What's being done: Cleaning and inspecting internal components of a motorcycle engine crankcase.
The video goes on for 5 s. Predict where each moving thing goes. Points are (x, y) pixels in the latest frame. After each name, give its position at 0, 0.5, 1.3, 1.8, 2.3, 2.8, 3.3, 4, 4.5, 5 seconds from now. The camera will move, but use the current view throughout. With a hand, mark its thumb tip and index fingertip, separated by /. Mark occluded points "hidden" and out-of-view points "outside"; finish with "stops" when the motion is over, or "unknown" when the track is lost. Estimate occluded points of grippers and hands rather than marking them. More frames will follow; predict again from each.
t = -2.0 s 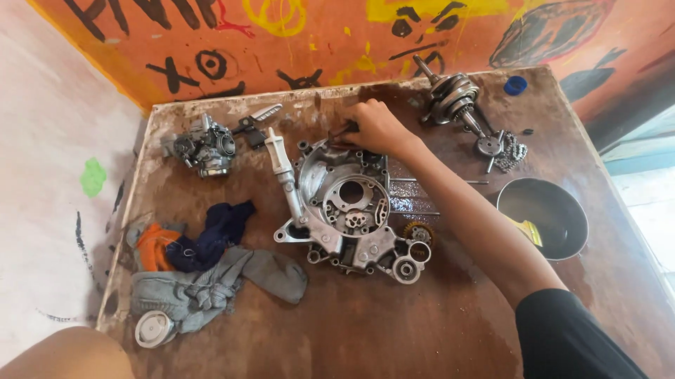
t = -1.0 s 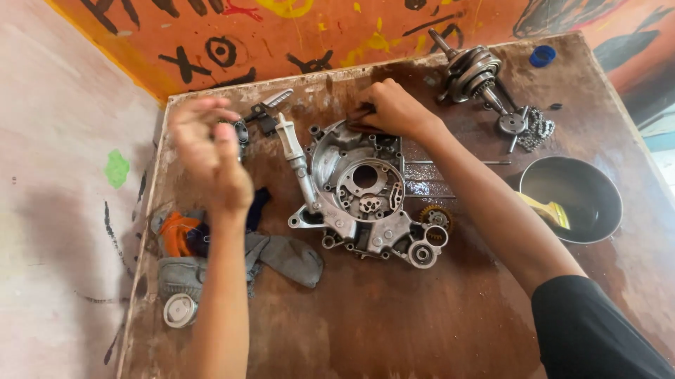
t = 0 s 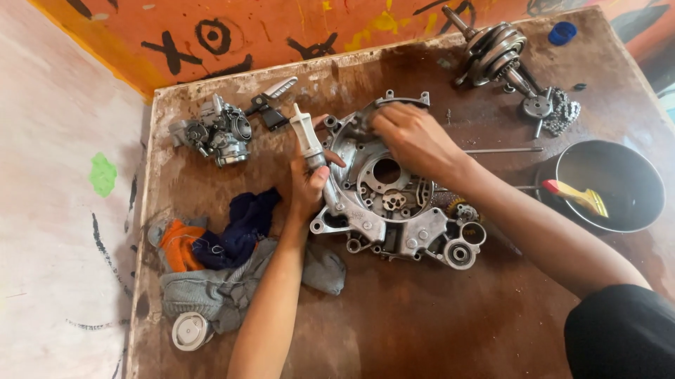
small dark piece of sandpaper: (365, 122) (463, 67) (411, 107) (420, 113) (435, 118) (405, 123) (394, 124) (397, 119) stops
left hand: (327, 169)/(322, 122) (324, 167)/(324, 125) (323, 169)/(329, 134) (325, 170)/(329, 131) (324, 171)/(330, 131) (328, 176)/(337, 149) (326, 173)/(333, 138) (331, 173)/(332, 128) (333, 171)/(328, 121) (329, 172)/(331, 133)
right hand: (384, 132)/(382, 127) (451, 88)/(464, 82) (410, 111)/(418, 92) (412, 109)/(443, 93) (435, 125)/(446, 107) (417, 134)/(403, 112) (405, 131)/(400, 114) (417, 126)/(421, 121) (424, 124)/(429, 119) (426, 126)/(431, 124)

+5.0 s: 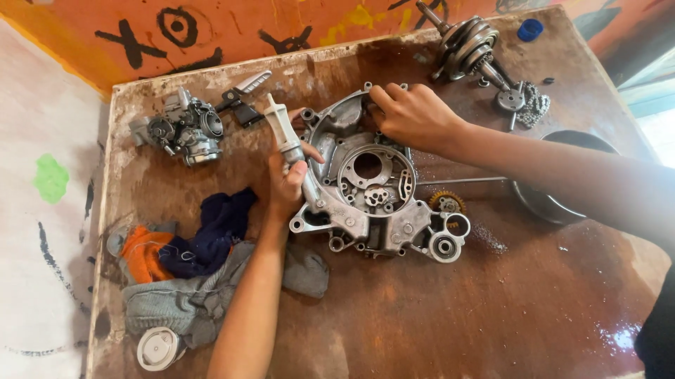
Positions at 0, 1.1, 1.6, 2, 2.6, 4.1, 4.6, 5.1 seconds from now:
small dark piece of sandpaper: (371, 112) (377, 121) (382, 119) (385, 120) (380, 124) (369, 113) (367, 117) (380, 111)
right hand: (398, 121)/(402, 118) (397, 126)/(396, 122) (394, 128)/(389, 115) (399, 128)/(395, 112) (388, 126)/(382, 104) (387, 117)/(386, 117) (383, 128)/(378, 124) (400, 107)/(396, 97)

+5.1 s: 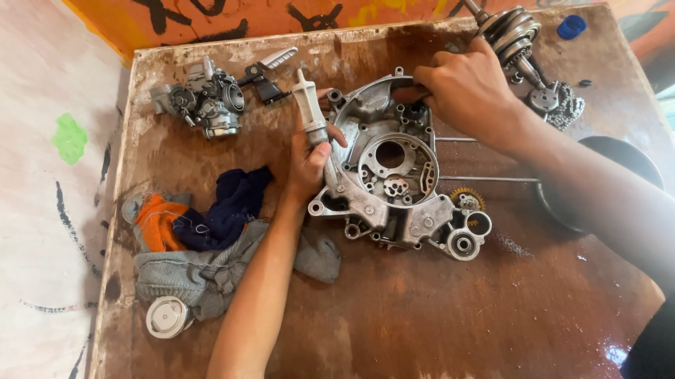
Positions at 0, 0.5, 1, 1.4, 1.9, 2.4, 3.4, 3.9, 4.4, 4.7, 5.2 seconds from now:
small dark piece of sandpaper: (407, 94) (424, 88) (434, 98) (414, 91) (406, 93) (408, 94) (392, 94) (392, 96) (389, 90) (392, 91) (395, 91)
right hand: (428, 90)/(425, 80) (447, 82)/(435, 66) (420, 112)/(426, 89) (422, 107)/(427, 88) (421, 104)/(400, 87) (428, 101)/(399, 93) (415, 103)/(417, 102) (409, 97)/(410, 97) (404, 96)/(412, 100) (409, 90)/(425, 102) (411, 94)/(408, 97)

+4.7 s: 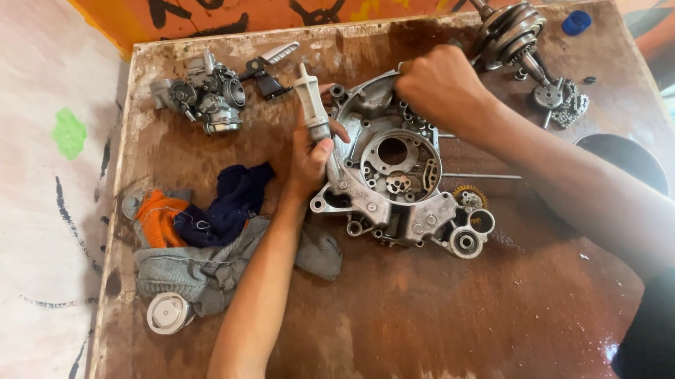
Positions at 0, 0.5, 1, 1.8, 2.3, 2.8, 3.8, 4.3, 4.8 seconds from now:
silver engine crankcase half: (391, 169) (391, 170) (393, 169) (392, 169) (400, 166) (404, 162) (410, 163) (401, 164) (401, 167)
small dark piece of sandpaper: (399, 86) (401, 87) (400, 91) (397, 87) (506, 137) (595, 178) (517, 117) (402, 88) (409, 86)
left hand: (331, 141)/(327, 88) (330, 140)/(327, 89) (332, 140)/(329, 89) (329, 139)/(329, 88) (335, 140)/(342, 102) (341, 137)/(339, 97) (345, 136)/(348, 102) (340, 136)/(338, 89) (343, 137)/(338, 86)
right hand: (416, 86)/(432, 99) (418, 90)/(414, 93) (416, 100)/(421, 102) (413, 93)/(416, 94) unknown

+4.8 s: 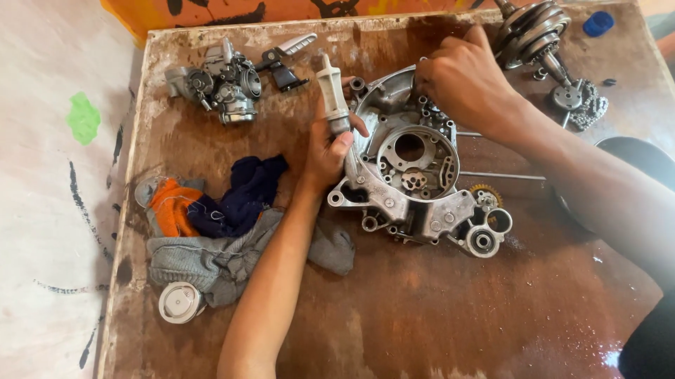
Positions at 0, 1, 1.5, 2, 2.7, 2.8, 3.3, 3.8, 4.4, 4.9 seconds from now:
small dark piece of sandpaper: (418, 82) (417, 84) (419, 86) (415, 93) (436, 77) (424, 73) stops
right hand: (427, 80)/(432, 85) (434, 79)/(439, 84) (426, 82)/(426, 92) (421, 95)/(420, 95) (449, 73)/(448, 66) (437, 78)/(445, 69) (423, 76)/(439, 73) (424, 79)/(443, 75) (428, 81)/(443, 76) (422, 77)/(440, 77)

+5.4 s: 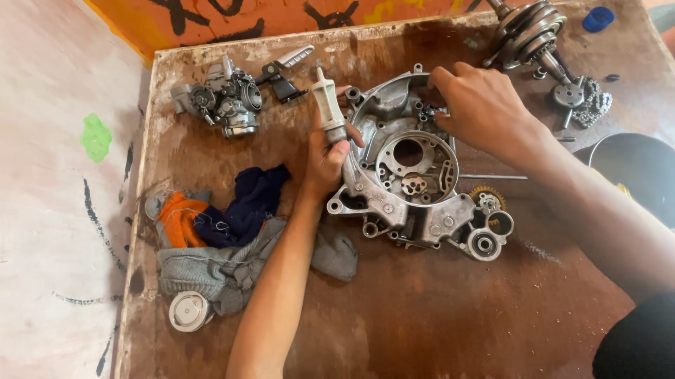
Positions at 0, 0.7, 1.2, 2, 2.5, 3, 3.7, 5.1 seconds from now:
small dark piece of sandpaper: (432, 96) (420, 90) (418, 100) (417, 94) (417, 87) (406, 116) (414, 95) (415, 88)
right hand: (439, 113)/(440, 83) (448, 97)/(416, 85) (441, 106)/(419, 92) (442, 101)/(414, 92) (445, 100)/(424, 83) (428, 117)/(415, 106) (437, 103)/(445, 110) (436, 97)/(428, 95)

